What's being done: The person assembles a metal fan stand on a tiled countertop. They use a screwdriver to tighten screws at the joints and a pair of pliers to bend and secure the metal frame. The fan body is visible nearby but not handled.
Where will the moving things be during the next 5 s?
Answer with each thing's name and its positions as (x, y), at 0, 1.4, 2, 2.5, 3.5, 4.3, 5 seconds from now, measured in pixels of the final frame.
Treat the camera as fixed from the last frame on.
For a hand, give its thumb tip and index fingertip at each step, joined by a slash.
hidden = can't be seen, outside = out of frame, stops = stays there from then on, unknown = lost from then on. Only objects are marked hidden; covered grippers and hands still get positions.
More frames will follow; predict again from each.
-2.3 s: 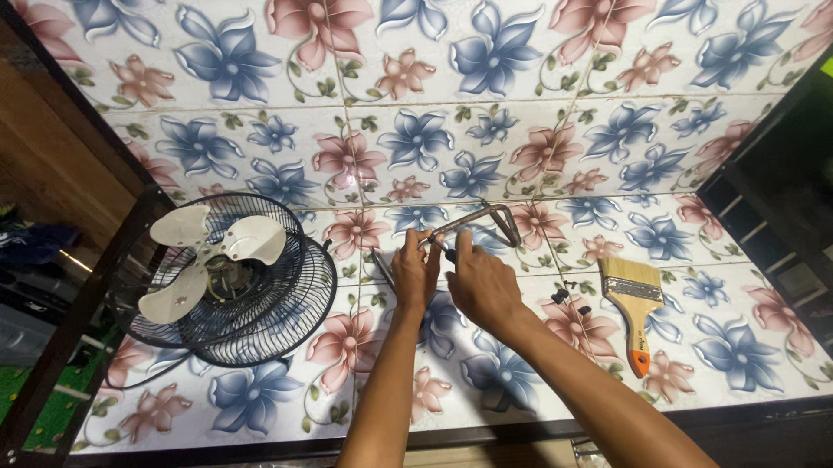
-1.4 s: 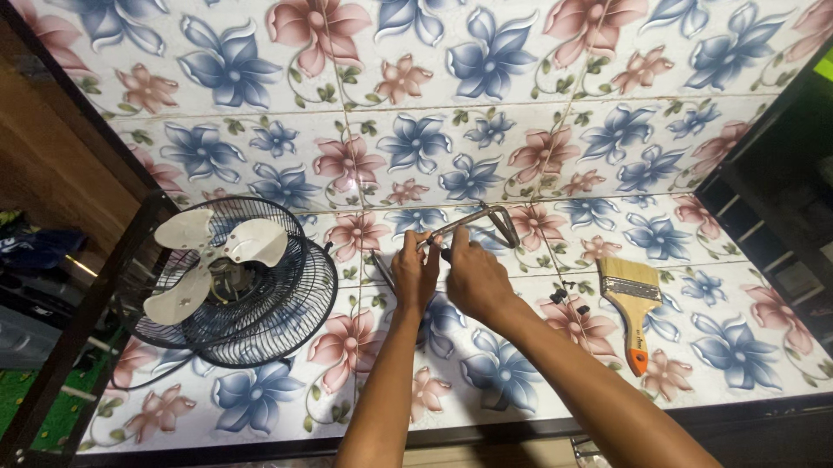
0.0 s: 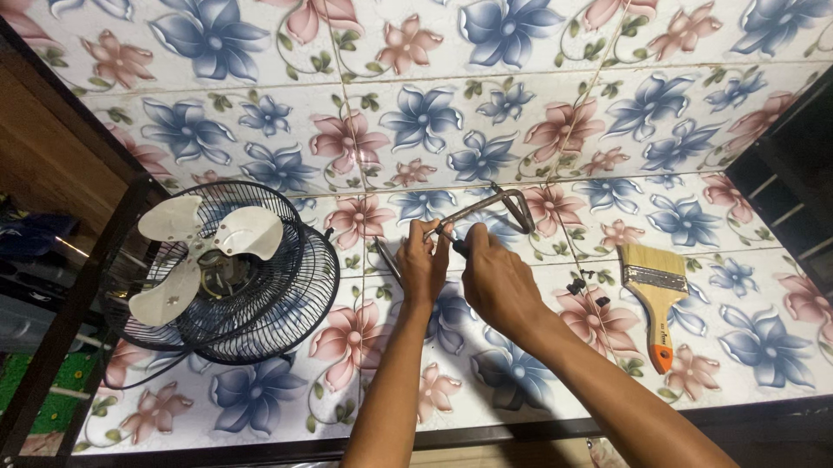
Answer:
right hand: (467, 257)/(477, 243) (461, 248)/(482, 253) (457, 250)/(478, 258) (468, 260)/(481, 251) (459, 252)/(472, 247) (463, 259)/(469, 248) (463, 240)/(465, 271)

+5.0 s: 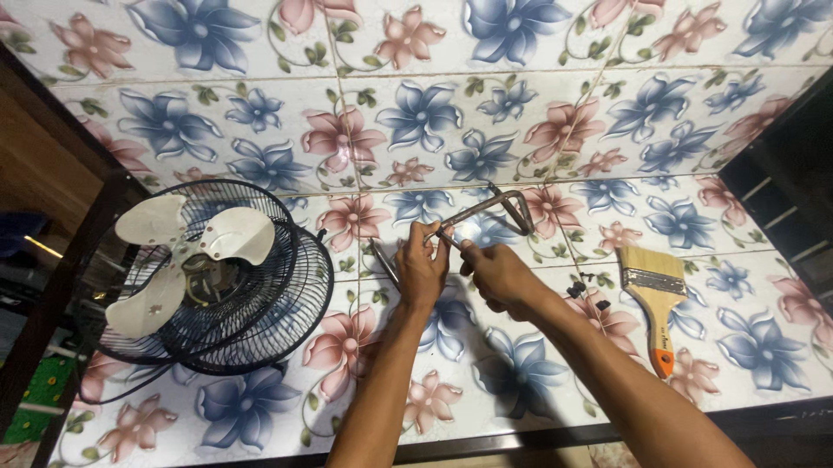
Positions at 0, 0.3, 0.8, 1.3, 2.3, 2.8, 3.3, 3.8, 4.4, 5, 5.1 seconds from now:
bent metal tube fan stand: (459, 217) (457, 217) (458, 216) (457, 217) (458, 218) (458, 220) (458, 216) (456, 217) (497, 199) (489, 218) (489, 215)
dark-handled screwdriver: (465, 251) (468, 255) (464, 252) (470, 251) (472, 257) (469, 256) (466, 259) (594, 317) (609, 305) (599, 288) (600, 282)
left hand: (449, 231)/(434, 229) (447, 230)/(433, 228) (447, 234)/(433, 231) (449, 231)/(434, 230) (450, 233)/(436, 229) (450, 232)/(434, 231) (448, 236)/(432, 233) (447, 230)/(436, 226) (511, 215)/(500, 189) (491, 229)/(490, 209) (490, 230)/(489, 208)
right hand: (464, 243)/(466, 275) (463, 262)/(476, 246) (456, 245)/(469, 256) (470, 260)/(475, 247) (467, 257)/(478, 255) (456, 247)/(469, 256) (468, 247)/(460, 267) (575, 317)/(587, 306) (601, 310)/(619, 301) (593, 297)/(600, 288) (593, 286)/(602, 280)

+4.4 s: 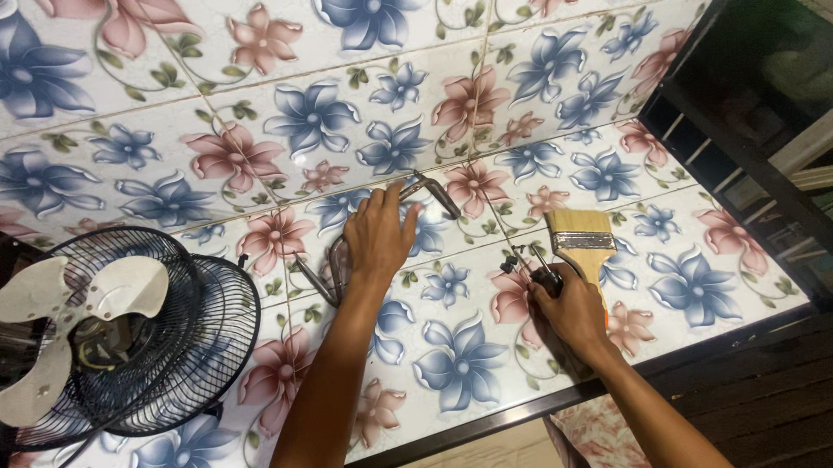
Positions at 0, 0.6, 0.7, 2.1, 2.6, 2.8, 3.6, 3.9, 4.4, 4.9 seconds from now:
bent metal tube fan stand: (401, 195) (399, 215) (399, 212) (369, 239) stops
dark-handled screwdriver: (540, 277) (530, 261) (528, 255) (448, 211) (459, 207) (461, 209) (454, 251) stops
left hand: (418, 208)/(402, 183) (404, 226)/(398, 206) (404, 227)/(398, 204) (423, 222)/(413, 196) (424, 220)/(417, 208) stops
right hand: (532, 284)/(550, 270) (524, 271)/(532, 261) (521, 262)/(531, 253) (427, 211)/(439, 213) (429, 218)/(440, 210) (430, 221)/(446, 217) (449, 260)/(449, 228) (447, 256)/(447, 226) stops

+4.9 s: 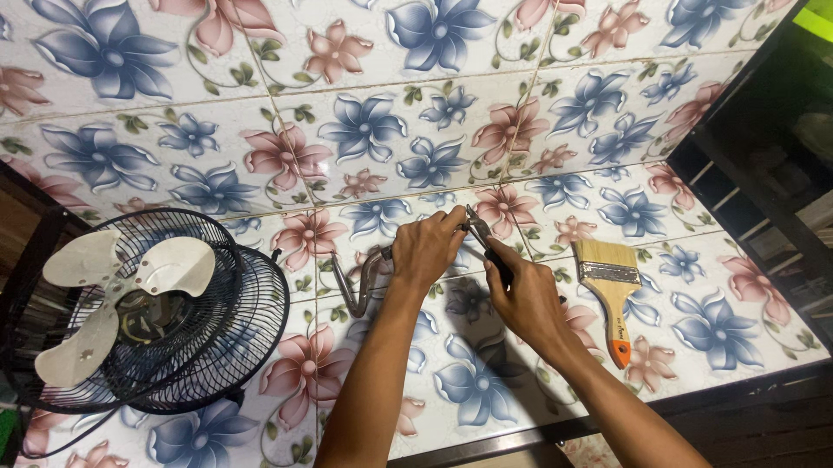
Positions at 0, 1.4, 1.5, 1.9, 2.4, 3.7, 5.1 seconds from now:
dark-handled screwdriver: (495, 259) (489, 252) stops
right hand: (489, 263)/(490, 238) (483, 244)/(503, 252) (482, 245)/(501, 244) (479, 244)/(501, 244) (482, 248)/(503, 251) (482, 257)/(498, 246) (483, 238)/(494, 257)

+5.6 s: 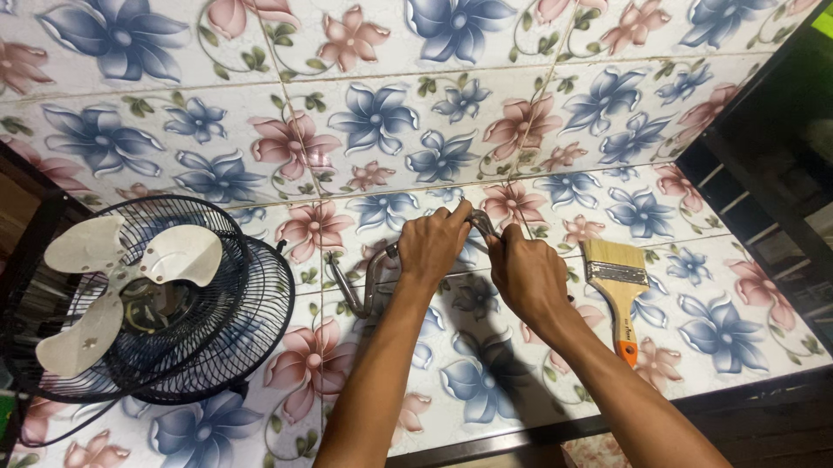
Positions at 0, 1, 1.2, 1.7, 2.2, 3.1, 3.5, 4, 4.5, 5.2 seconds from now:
right hand: (491, 240)/(509, 250) (506, 255)/(513, 232) (498, 251)/(514, 252) (507, 261)/(516, 242) (495, 237)/(509, 259) (500, 238)/(492, 263) (493, 253)/(508, 245) (502, 240)/(492, 257) (485, 245)/(501, 243) (483, 251)/(497, 243)

